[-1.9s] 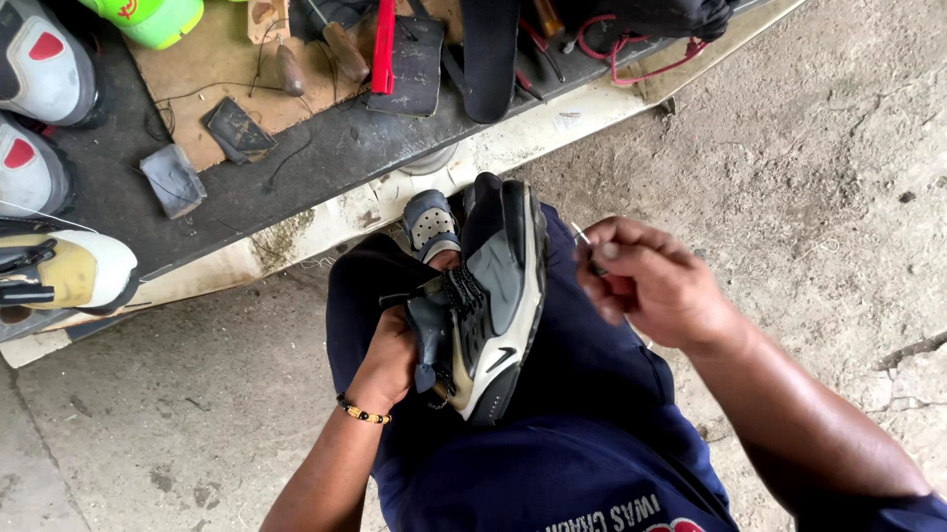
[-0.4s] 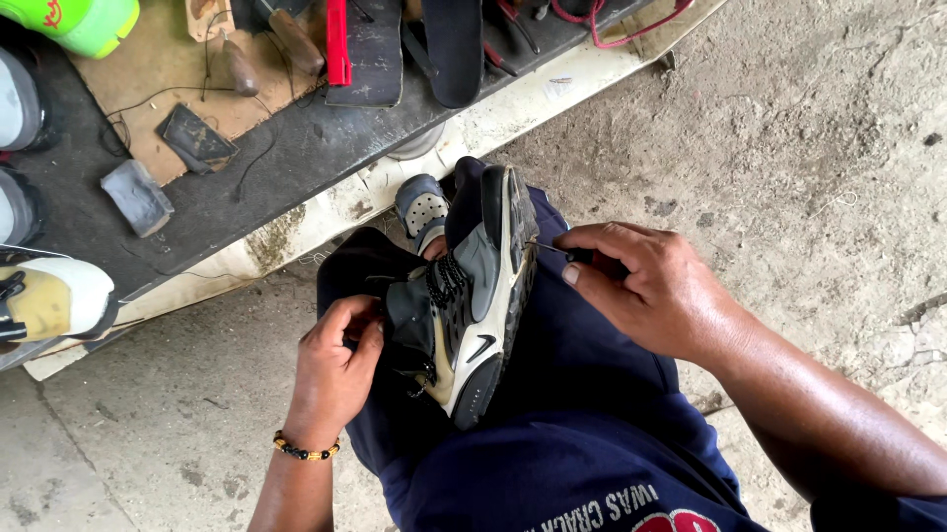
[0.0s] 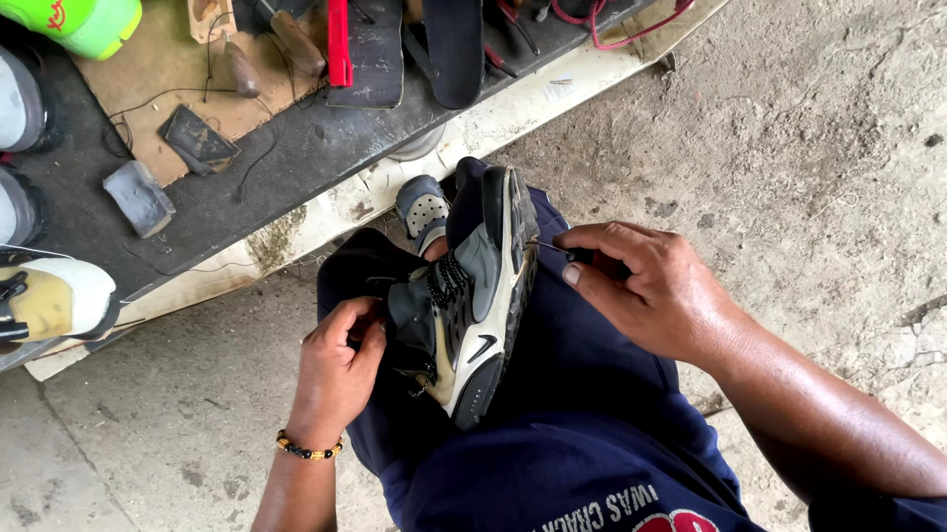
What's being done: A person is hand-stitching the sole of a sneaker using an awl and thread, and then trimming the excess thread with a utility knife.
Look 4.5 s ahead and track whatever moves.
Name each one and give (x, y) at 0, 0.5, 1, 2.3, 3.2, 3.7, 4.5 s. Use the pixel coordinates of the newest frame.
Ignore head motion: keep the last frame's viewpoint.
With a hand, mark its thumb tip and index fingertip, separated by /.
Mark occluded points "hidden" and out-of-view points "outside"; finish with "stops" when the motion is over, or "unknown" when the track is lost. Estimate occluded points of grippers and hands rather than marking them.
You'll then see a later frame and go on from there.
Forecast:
gray and cream Nike sneaker: (468, 299) (467, 299) (470, 297) (466, 301) (487, 286) (489, 286) (488, 307)
dark-handled stitching awl: (589, 259) (590, 262) (738, 233) (551, 247) (592, 259) (590, 261) (577, 268)
thin black stitching thread: (531, 242) (532, 244) (602, 226) (349, 319) hidden hidden hidden
left hand: (378, 325)/(379, 309) (377, 328)/(382, 313) (379, 331)/(383, 321) (328, 335)/(309, 371) (515, 292)/(488, 183) (518, 297)/(505, 210) (528, 302)/(527, 241)
right hand: (571, 274)/(562, 243) (572, 274)/(565, 245) (727, 245)/(690, 236) (498, 284)/(552, 249) (582, 273)/(579, 243) (580, 273)/(577, 247) (571, 276)/(570, 274)

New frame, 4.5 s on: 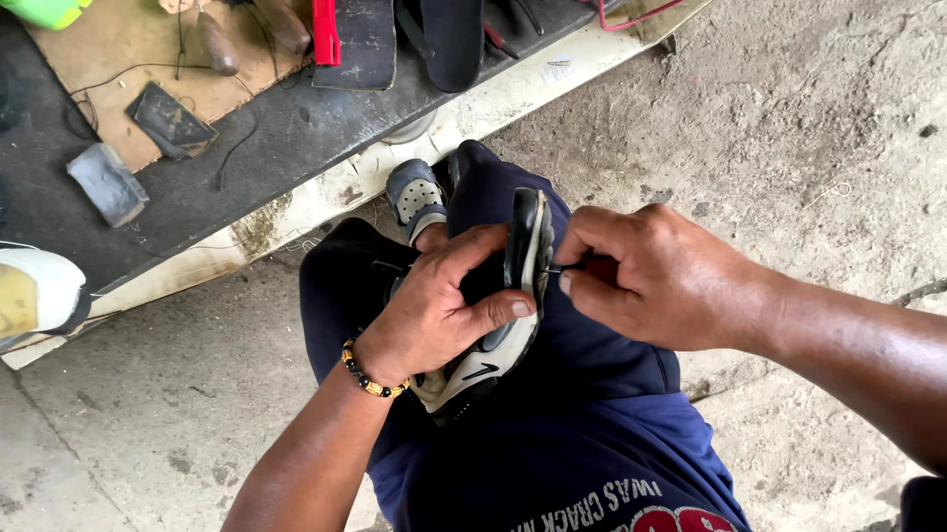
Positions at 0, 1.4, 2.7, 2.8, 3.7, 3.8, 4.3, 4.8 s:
gray and cream Nike sneaker: (488, 307) (490, 317) (490, 321) (490, 313) (491, 321) (485, 318) (485, 305) (471, 295)
dark-handled stitching awl: (583, 267) (615, 251) (595, 264) (591, 257) (588, 260) (589, 256) (604, 244) (587, 255)
left hand: (532, 303)/(530, 238) (276, 361)/(284, 343) (442, 382)/(452, 352) (437, 378)/(445, 351) (416, 337)/(422, 321) (420, 334)/(425, 317) (405, 324)/(411, 310) (375, 329)/(384, 310)
right hand: (576, 275)/(575, 273) (608, 273)/(593, 259) (587, 283)/(612, 283) (583, 282)/(611, 281) (589, 275)/(619, 271) (592, 272)/(618, 278) (568, 275)/(617, 250) (600, 238)/(597, 267)

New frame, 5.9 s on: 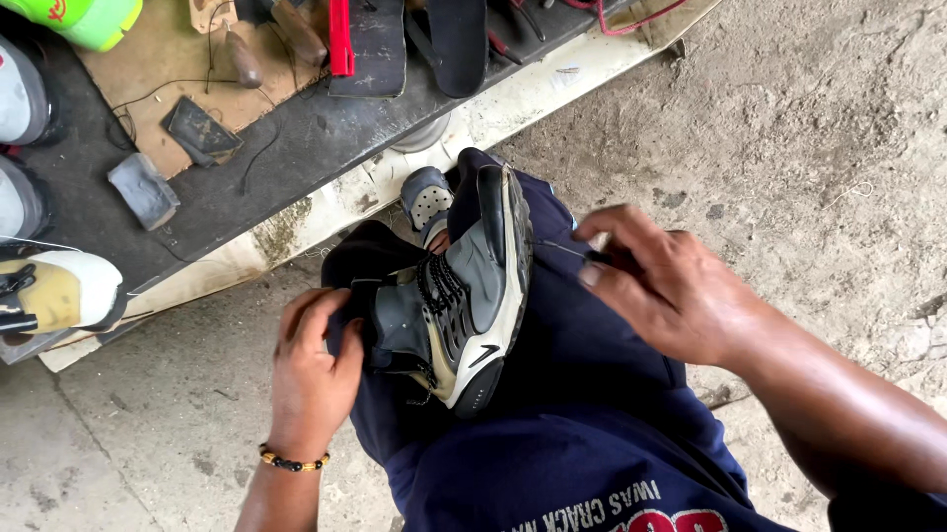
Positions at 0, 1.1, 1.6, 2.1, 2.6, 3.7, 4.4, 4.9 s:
dark-handled stitching awl: (601, 259) (599, 266) (594, 246) (603, 253) (598, 247) (656, 270) (588, 262) (549, 232)
thin black stitching thread: hidden (533, 264) (534, 239) (535, 246) (535, 241) (594, 269) (391, 301) (290, 317)
left hand: (350, 325)/(343, 294) (375, 330)/(383, 312) (376, 330)/(382, 313) (378, 330)/(385, 310) (381, 327)/(386, 313) (362, 341)/(370, 320) (398, 342)/(390, 357) (347, 345)/(321, 383)
right hand: (587, 278)/(581, 243) (583, 282)/(565, 260) (578, 261)/(569, 230) (584, 270)/(573, 239) (580, 266)/(572, 234) (621, 278)/(628, 310) (532, 308)/(565, 244) (510, 303)/(552, 246)

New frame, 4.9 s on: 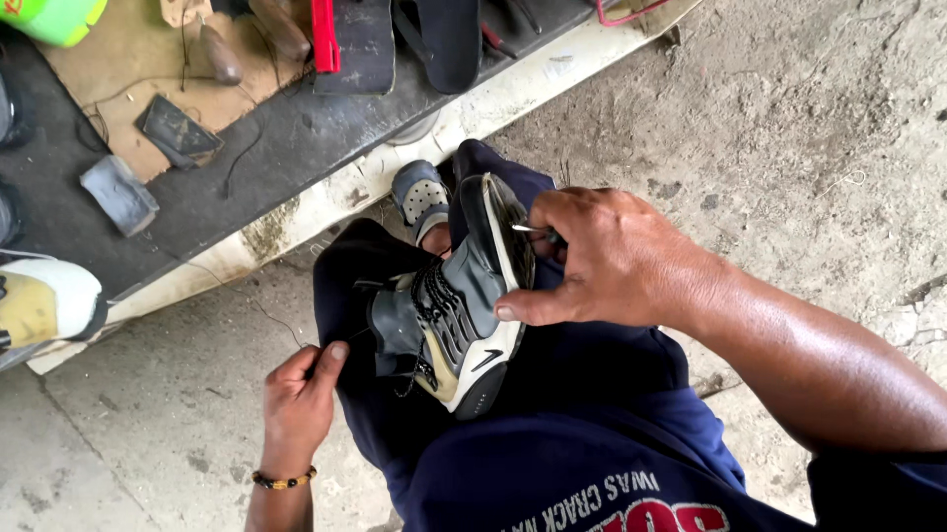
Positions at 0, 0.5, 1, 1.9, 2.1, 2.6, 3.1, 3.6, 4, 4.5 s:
gray and cream Nike sneaker: (462, 303) (469, 298) (484, 292) (487, 288) (486, 290) (486, 314) (498, 309) (500, 310) (501, 306) (491, 316)
dark-handled stitching awl: (549, 235) (701, 178) (610, 258) (599, 249) (603, 254) (577, 256) (621, 246) (625, 235) (620, 235) (608, 245)
thin black stitching thread: (281, 322) (255, 289) hidden hidden hidden hidden hidden hidden (337, 328) hidden
left hand: (341, 349)/(315, 389) (306, 341)/(281, 325) (525, 293)/(490, 161) (513, 287)/(483, 163) (525, 299)/(496, 173) (546, 327)/(524, 190) (369, 273)/(390, 244) (411, 323)/(401, 267) (312, 354)/(319, 338) (405, 339)/(425, 342)
right hand: (509, 310)/(552, 249) (640, 188)/(625, 172) (606, 261)/(584, 228) (587, 257)/(586, 236) (595, 258)/(595, 242) (566, 271)/(578, 268) (615, 267)/(596, 242) (616, 251)/(600, 239) (615, 247)/(599, 239) (598, 266)/(589, 249)

